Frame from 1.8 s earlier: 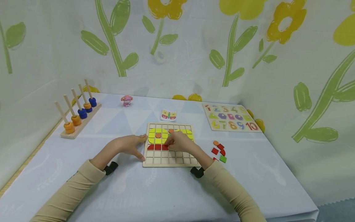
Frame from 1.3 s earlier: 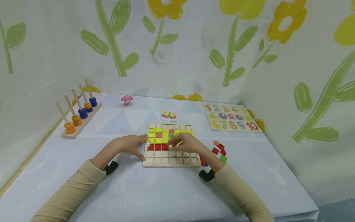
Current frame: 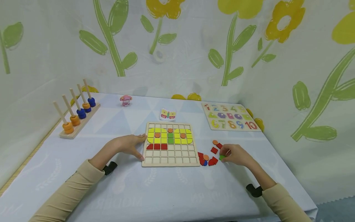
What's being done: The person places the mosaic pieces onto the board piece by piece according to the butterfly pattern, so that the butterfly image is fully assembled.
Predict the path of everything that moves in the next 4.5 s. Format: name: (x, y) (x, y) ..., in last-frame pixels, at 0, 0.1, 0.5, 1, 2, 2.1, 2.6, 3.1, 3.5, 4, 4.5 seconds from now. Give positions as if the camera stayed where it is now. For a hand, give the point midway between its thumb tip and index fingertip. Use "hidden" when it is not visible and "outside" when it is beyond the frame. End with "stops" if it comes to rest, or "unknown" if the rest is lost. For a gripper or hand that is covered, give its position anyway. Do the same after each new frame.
green square tile: (222, 158) (222, 158) (217, 152) (193, 145) (171, 147) stops
red square tile: (214, 150) (214, 150) (214, 150) (214, 150) (214, 150) (214, 150) (214, 150) (214, 150) (214, 150) (214, 150) (201, 147)
right hand: (220, 159) (220, 159) (215, 154) (192, 146) (170, 146) (170, 147) (177, 146) (201, 149) (212, 151) (212, 152) (199, 147)

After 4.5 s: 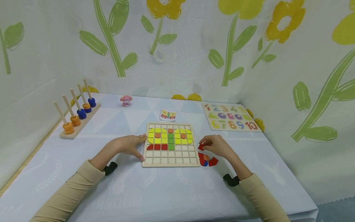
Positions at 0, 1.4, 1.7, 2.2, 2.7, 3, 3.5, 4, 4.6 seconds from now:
red square tile: (201, 147) (178, 147) stops
red square tile: (220, 146) (220, 146) (220, 146) (220, 146) (219, 146) (216, 147) (216, 150) (197, 148) (185, 148)
right hand: (200, 147) (179, 147) (186, 146) (208, 148) (218, 148) (218, 149) (216, 151) (197, 148) (186, 147)

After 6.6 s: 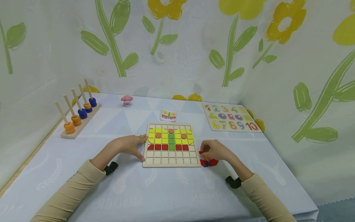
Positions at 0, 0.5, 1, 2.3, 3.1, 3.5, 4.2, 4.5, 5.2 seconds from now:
red quarter-circle tile: (201, 152) (199, 146) (195, 145) (192, 148) stops
red quarter-circle tile: (203, 163) (203, 163) (203, 163) (203, 163) (203, 163) (202, 162) (203, 160) (201, 149) (165, 149)
right hand: (200, 155) (197, 149) (193, 146) (190, 147) (201, 157) (202, 164) (202, 162) (198, 153) (163, 149)

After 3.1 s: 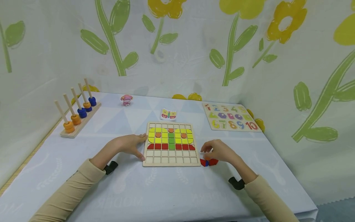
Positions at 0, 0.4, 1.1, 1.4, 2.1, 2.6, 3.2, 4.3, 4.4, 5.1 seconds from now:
red quarter-circle tile: (203, 162) (202, 161) (203, 160) (201, 149) (165, 149) (152, 151) stops
right hand: (201, 156) (202, 163) (202, 162) (198, 153) (162, 149) (148, 150) (148, 151) (157, 149) (163, 148) (207, 144)

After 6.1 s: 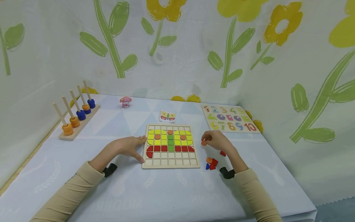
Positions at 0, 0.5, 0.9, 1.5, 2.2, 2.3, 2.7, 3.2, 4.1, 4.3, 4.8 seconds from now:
orange round tile: (204, 142) (182, 145) (164, 150) (158, 154) stops
right hand: (202, 143) (178, 144) (162, 149) (155, 154) (155, 153) (155, 153) (158, 153) (182, 153) (214, 163) stops

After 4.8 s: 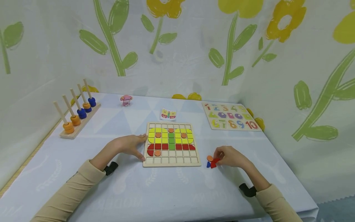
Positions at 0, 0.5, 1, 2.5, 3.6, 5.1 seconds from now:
red quarter-circle tile: (216, 160) (211, 150) (184, 150) (164, 153) stops
small blue tile: (209, 165) (209, 165) (209, 165) hidden (208, 165) (174, 155)
right hand: (215, 163) (209, 153) (183, 151) (170, 152) (206, 166) (173, 157)

